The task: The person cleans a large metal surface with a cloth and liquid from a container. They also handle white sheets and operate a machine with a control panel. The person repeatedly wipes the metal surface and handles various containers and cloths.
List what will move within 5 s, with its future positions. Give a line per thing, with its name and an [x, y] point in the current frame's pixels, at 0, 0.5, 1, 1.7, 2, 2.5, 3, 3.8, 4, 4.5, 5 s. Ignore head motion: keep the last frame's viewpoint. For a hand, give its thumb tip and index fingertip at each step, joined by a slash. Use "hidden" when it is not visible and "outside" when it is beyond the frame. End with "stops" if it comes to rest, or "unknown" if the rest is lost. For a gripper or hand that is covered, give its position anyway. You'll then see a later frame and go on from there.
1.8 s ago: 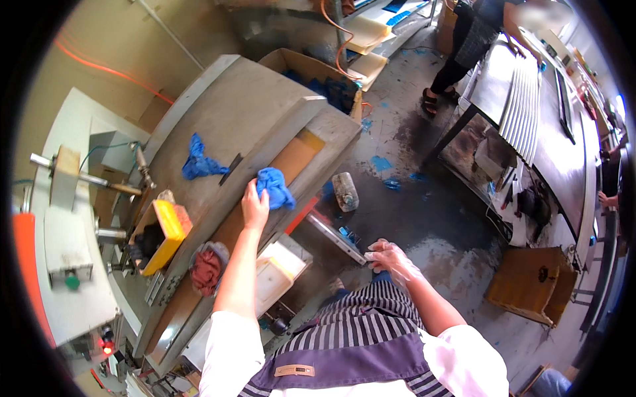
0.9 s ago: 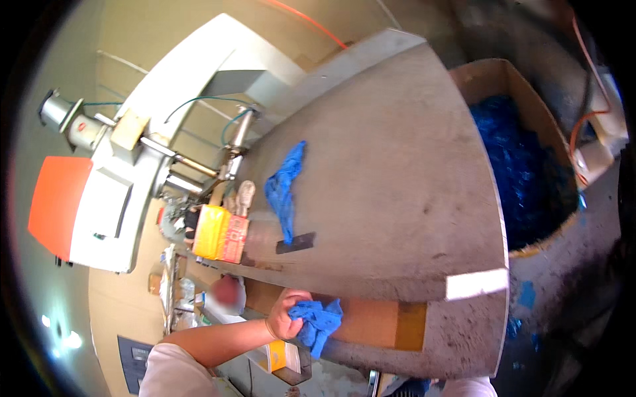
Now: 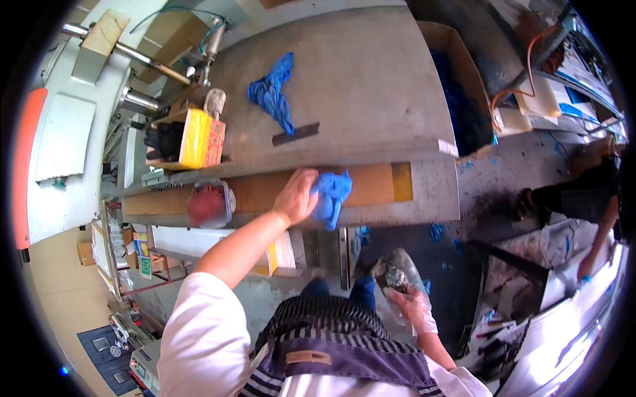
blue cloth: [331, 195] [336, 188] [347, 182] [318, 186] stops
clear plastic bottle: [399, 283] [336, 299] [325, 295] [331, 303] [333, 301] [332, 305] [331, 306] [329, 301] [332, 297] [331, 306] [345, 340]
round silver bottle cap: [394, 277] [338, 296] [328, 283] [330, 290] [328, 289] [329, 288] [324, 293] [316, 254] [271, 188] [258, 195] [258, 195]
clear plastic tub with yellow end: [266, 254] [266, 254] [266, 254] [266, 254] [266, 254] [266, 254] [266, 254] [266, 254] [266, 254] [264, 239] [320, 263]
left hand: [315, 194]/[315, 176] [323, 185]/[322, 171] [333, 179]/[332, 165] [325, 293]/[342, 284] [341, 288]/[317, 276] [337, 291]/[333, 268] [325, 303]/[337, 282] [324, 254]/[304, 246] [278, 196]/[264, 180] [240, 245]/[234, 246] [286, 272]/[282, 266]
right hand: [391, 294]/[395, 287] [333, 314]/[339, 304] [330, 308]/[338, 297] [331, 307]/[340, 296] [331, 306]/[341, 296] [331, 307]/[340, 298] [329, 309]/[338, 299] [330, 310]/[340, 297] [333, 308]/[343, 294] [337, 315]/[345, 300] [356, 348]/[366, 334]

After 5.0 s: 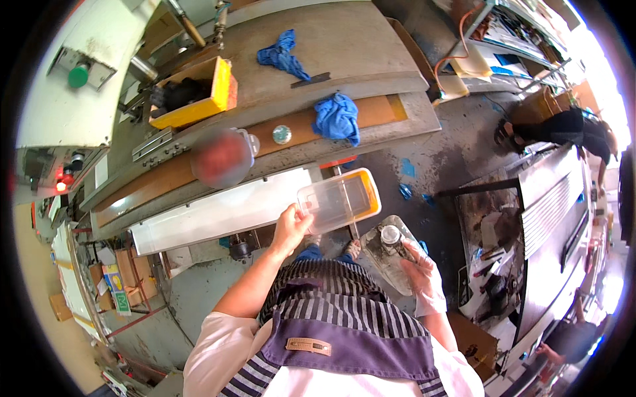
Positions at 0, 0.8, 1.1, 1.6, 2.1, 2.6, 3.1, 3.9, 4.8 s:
clear plastic bottle: [394, 253] [389, 256] [384, 255] [399, 258] [417, 270] [417, 276] [417, 276] [413, 268] [375, 210]
clear plastic tub with yellow end: [339, 200] [248, 215] [257, 207] [343, 207] [386, 227] [385, 237] [385, 238] [380, 232] [267, 210]
left hand: [309, 216]/[303, 214] [263, 227]/[276, 225] [236, 216]/[222, 219] [312, 222]/[301, 200] [362, 240]/[351, 212] [365, 247]/[357, 222] [365, 249]/[357, 224] [358, 244]/[349, 221] [239, 243]/[236, 218]
right hand: [403, 264]/[405, 246] [401, 265]/[402, 247] [399, 265]/[400, 245] [406, 267]/[408, 247] [418, 265]/[418, 251] [418, 263]/[415, 255] [414, 261]/[413, 254] [413, 262]/[410, 250] [372, 219]/[376, 218]

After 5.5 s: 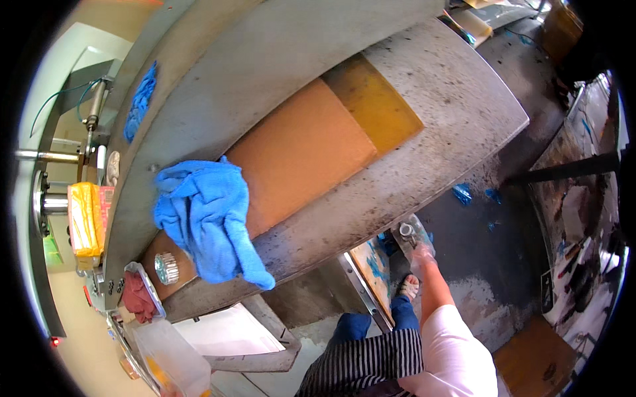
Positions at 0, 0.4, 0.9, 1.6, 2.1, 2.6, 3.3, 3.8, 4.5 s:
blue cloth: [209, 218] [209, 218] [249, 242] outside hidden hidden hidden hidden hidden
clear plastic bottle: [411, 238] [399, 255] hidden hidden hidden hidden hidden hidden hidden
clear plastic tub with yellow end: [174, 359] [205, 371] [215, 371] outside hidden hidden hidden hidden hidden
left hand: [183, 390]/[181, 362] outside/[187, 370] [196, 393]/[194, 368] outside unknown
right hand: [407, 254]/[413, 246] [392, 275]/[394, 260] [258, 216]/[275, 198] outside unknown

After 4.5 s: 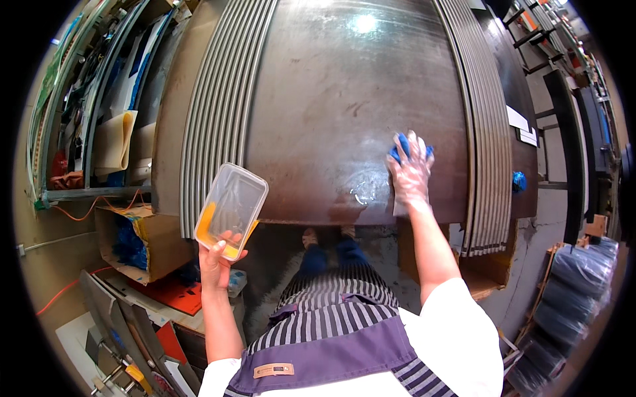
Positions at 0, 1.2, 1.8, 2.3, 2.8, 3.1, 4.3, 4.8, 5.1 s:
blue cloth: [409, 154] [277, 185] [292, 107] [371, 153] [317, 192] [454, 189] [403, 179] [409, 125] [298, 155]
clear plastic tub with yellow end: [232, 211] [200, 255] [198, 262] [200, 261] [199, 240] [207, 231] [257, 215] [275, 197] [263, 184]
left hand: [221, 243]/[213, 224] [198, 284]/[195, 270] [195, 294]/[192, 278] [194, 292]/[189, 275] [191, 275]/[184, 255] [196, 263]/[189, 240] [239, 244]/[235, 226] [255, 227]/[244, 200] [246, 217]/[239, 198]
right hand: [390, 159]/[399, 138] [271, 210]/[265, 188] [275, 141]/[277, 119] [347, 163]/[353, 144] [312, 206]/[322, 180] [437, 184]/[455, 172] [389, 185]/[395, 164] [388, 138]/[396, 117] [281, 180]/[277, 158]

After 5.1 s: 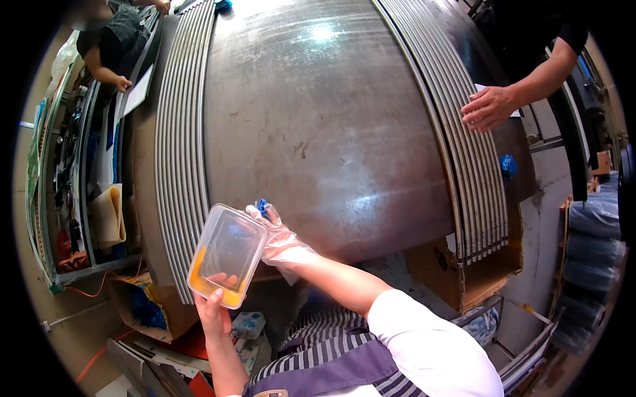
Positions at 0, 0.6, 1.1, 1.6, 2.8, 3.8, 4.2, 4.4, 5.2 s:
blue cloth: [261, 210] [291, 247] [315, 202] [339, 135] [299, 105] [249, 147] [237, 115] [232, 133] [276, 212]
clear plastic tub with yellow end: [228, 255] [232, 272] [229, 234] [257, 159] [207, 224] [210, 249] [204, 257] [203, 262] [212, 264]
left hand: [218, 291]/[212, 271] [220, 307]/[217, 289] [216, 263]/[198, 233] [245, 183]/[223, 159] [198, 256]/[188, 240] [200, 280]/[195, 265] [194, 288]/[187, 273] [195, 295]/[189, 280] [200, 297]/[193, 277]
right hand: [252, 238]/[242, 219] [295, 263]/[286, 242] [310, 215]/[305, 195] [336, 150]/[325, 128] [293, 136]/[286, 111] [248, 163]/[238, 144] [236, 142]/[228, 126] [235, 153]/[223, 139] [286, 207]/[273, 188]

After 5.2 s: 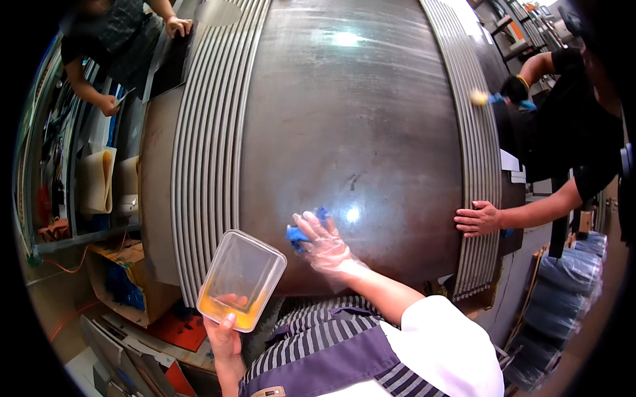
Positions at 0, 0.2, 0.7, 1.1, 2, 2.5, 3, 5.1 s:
blue cloth: [306, 230] [381, 156] [403, 177] [396, 208] [371, 103] [377, 83] [265, 121] [354, 288]
clear plastic tub with yellow end: [241, 280] [243, 278] [256, 272] [259, 273] [261, 268] [258, 266] [260, 289] [276, 371]
left hand: [232, 317]/[213, 289] [233, 315]/[220, 288] [242, 309]/[235, 286] [246, 309]/[227, 275] [250, 302]/[234, 279] [249, 304]/[233, 281] [254, 325]/[239, 304] outside/[258, 375]
right hand: [315, 226]/[309, 207] [360, 177]/[363, 155] [380, 196]/[391, 176] [376, 217]/[387, 196] [355, 112]/[358, 94] [354, 96]/[358, 79] [269, 141]/[262, 121] [372, 283]/[360, 260]

